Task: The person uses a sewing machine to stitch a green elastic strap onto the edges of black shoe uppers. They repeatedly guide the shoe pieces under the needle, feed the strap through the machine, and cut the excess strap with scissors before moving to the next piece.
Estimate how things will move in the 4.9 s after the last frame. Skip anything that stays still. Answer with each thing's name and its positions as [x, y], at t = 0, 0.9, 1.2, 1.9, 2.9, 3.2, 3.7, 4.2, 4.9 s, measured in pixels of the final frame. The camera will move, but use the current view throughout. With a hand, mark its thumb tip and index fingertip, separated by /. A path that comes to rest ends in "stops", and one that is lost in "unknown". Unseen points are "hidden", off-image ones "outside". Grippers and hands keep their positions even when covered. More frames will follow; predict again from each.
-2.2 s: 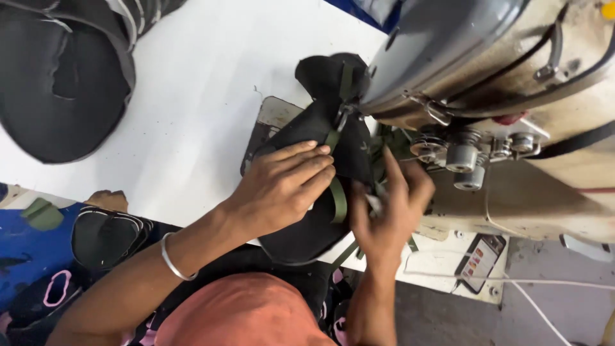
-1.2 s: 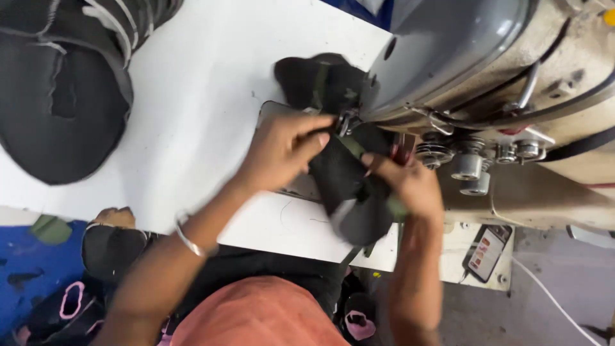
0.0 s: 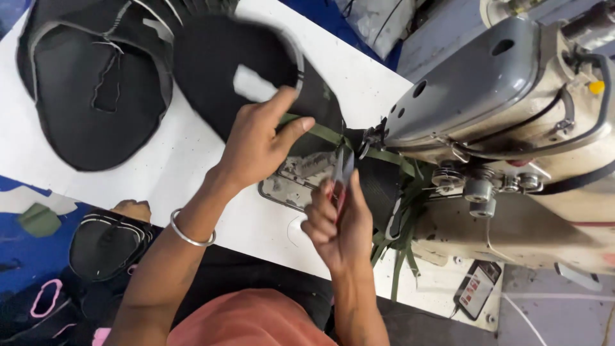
black shoe upper: [245, 77] [297, 62] hidden hidden hidden hidden hidden hidden hidden
black shoe upper: [377, 187] [369, 176] [348, 130] [350, 120] [343, 114] stops
black shoe upper: [98, 101] [98, 101] [98, 101] [98, 101] [106, 114] [245, 209] [268, 249] [299, 259] [309, 266]
red-handled thread snips: [341, 178] [377, 209] [390, 178] hidden hidden [430, 243] [398, 267] [358, 269] [362, 236]
green elastic strap: [389, 159] [368, 127] [362, 118] [366, 116] [362, 118] stops
green elastic strap: hidden hidden hidden hidden hidden hidden [363, 254] [309, 258] [308, 272]
left hand: [309, 119]/[294, 107] [350, 147]/[362, 137] [342, 163]/[348, 142] [345, 161]/[349, 136] [155, 155]/[119, 136] [240, 174]/[217, 160] [283, 213]/[295, 194] [311, 236]/[316, 216] [315, 243]/[317, 224]
right hand: [360, 173]/[327, 193] [380, 222]/[388, 201] [374, 166]/[389, 158] [434, 208]/[436, 205] [385, 229]/[395, 234] [414, 230]/[415, 237] [361, 264]/[367, 257] [328, 263]/[327, 257] [324, 240]/[335, 244]

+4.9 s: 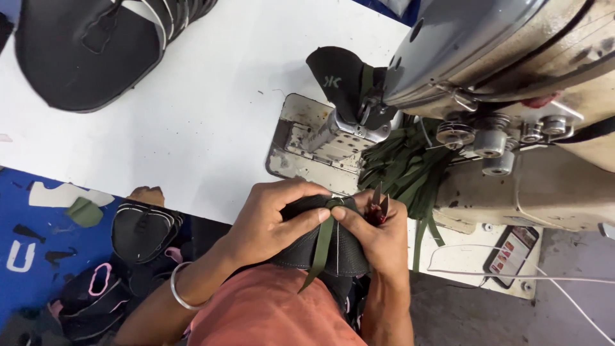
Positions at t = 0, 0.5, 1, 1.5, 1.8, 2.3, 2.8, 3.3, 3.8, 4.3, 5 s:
black shoe upper: [344, 82] [344, 82] [344, 82] [344, 82] [344, 82] [344, 82] [344, 82] [344, 82] [344, 82] [344, 82] [304, 62]
black shoe upper: [317, 238] [322, 218] [330, 159] [336, 161] [342, 167] [336, 167] [338, 143] [343, 138] [336, 153] [330, 152] [392, 159]
red-handled thread snips: [379, 206] [379, 190] [397, 144] [391, 163] [387, 175] [381, 194] [377, 186] [379, 177] [382, 170] [367, 181] [429, 128]
green elastic strap: [367, 82] [367, 82] [367, 82] [367, 82] [367, 82] [367, 82] [367, 82] [367, 82] [367, 82] [367, 82] [319, 67]
green elastic strap: [322, 245] [323, 221] [340, 163] [341, 164] [350, 161] [351, 154] [352, 158] [355, 145] [360, 167] [347, 157] [383, 121]
metal sewing machine lever: outside outside outside outside [582, 245] outside stops
left hand: [326, 215]/[327, 195] [328, 189]/[326, 171] [347, 136]/[350, 123] [352, 129]/[344, 118] [357, 135]/[348, 123] [336, 179]/[349, 170] [343, 184]/[350, 170] [352, 170]/[356, 163] [351, 177]/[352, 164] [322, 203]/[331, 193] [356, 135]/[354, 109]
right hand: [338, 212]/[350, 215] [342, 193]/[352, 197] [357, 140]/[379, 142] [452, 167]/[488, 163] [549, 222]/[606, 241] [374, 183]/[369, 146] [378, 185]/[373, 136] [385, 184]/[379, 128] [377, 182]/[374, 125] [348, 156]/[383, 131] [401, 132]/[407, 117]

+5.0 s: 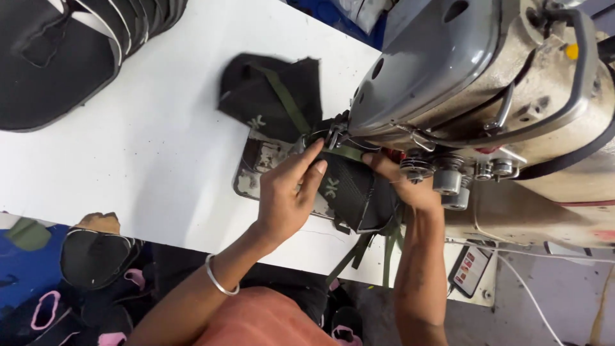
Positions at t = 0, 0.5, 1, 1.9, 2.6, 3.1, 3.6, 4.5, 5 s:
black shoe upper: [271, 94] [240, 118] [218, 77] [263, 25] stops
black shoe upper: [357, 190] [355, 191] [360, 195] [359, 159] [329, 109] [314, 103] [312, 108] stops
black shoe upper: [53, 67] [53, 67] [53, 67] [53, 67] [53, 67] [53, 67] [102, 90] [255, 245] [268, 257]
red-handled thread snips: [394, 156] [360, 170] [316, 188] [404, 193] [387, 180] [395, 190] [400, 197] [363, 285] [357, 279]
green elastic strap: [286, 99] [260, 114] [285, 113] [321, 31] stops
green elastic strap: [349, 153] [348, 149] [359, 154] hidden [324, 149] hidden hidden hidden [328, 115]
green elastic strap: hidden hidden hidden hidden hidden hidden hidden [319, 301] [272, 267]
metal sewing machine lever: [567, 253] [567, 253] [567, 253] [567, 253] [567, 253] [529, 246] [558, 252] stops
left hand: [323, 166]/[321, 141] [321, 158]/[319, 135] [271, 107]/[252, 75] [326, 137]/[339, 118] [317, 149]/[323, 118] [295, 139]/[301, 122] [166, 154]/[120, 135] [264, 213]/[274, 197] [279, 244]/[284, 221]
right hand: [368, 158]/[373, 145] [370, 160]/[376, 149] [337, 181]/[302, 209] [386, 187]/[395, 180] [377, 164]/[394, 154] [508, 252]/[527, 238] [393, 196]/[396, 203] [332, 270]/[333, 264] [311, 250]/[310, 238]

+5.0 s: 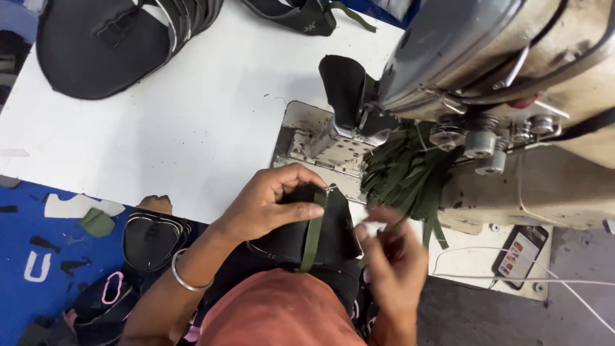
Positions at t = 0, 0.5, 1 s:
black shoe upper: [307, 229] [319, 239] [317, 244]
red-handled thread snips: [396, 250] [379, 216] [376, 218]
green elastic strap: [313, 233] [328, 241] [322, 246]
left hand: [320, 211]/[324, 191] [331, 219]/[329, 200] [326, 212]/[324, 198]

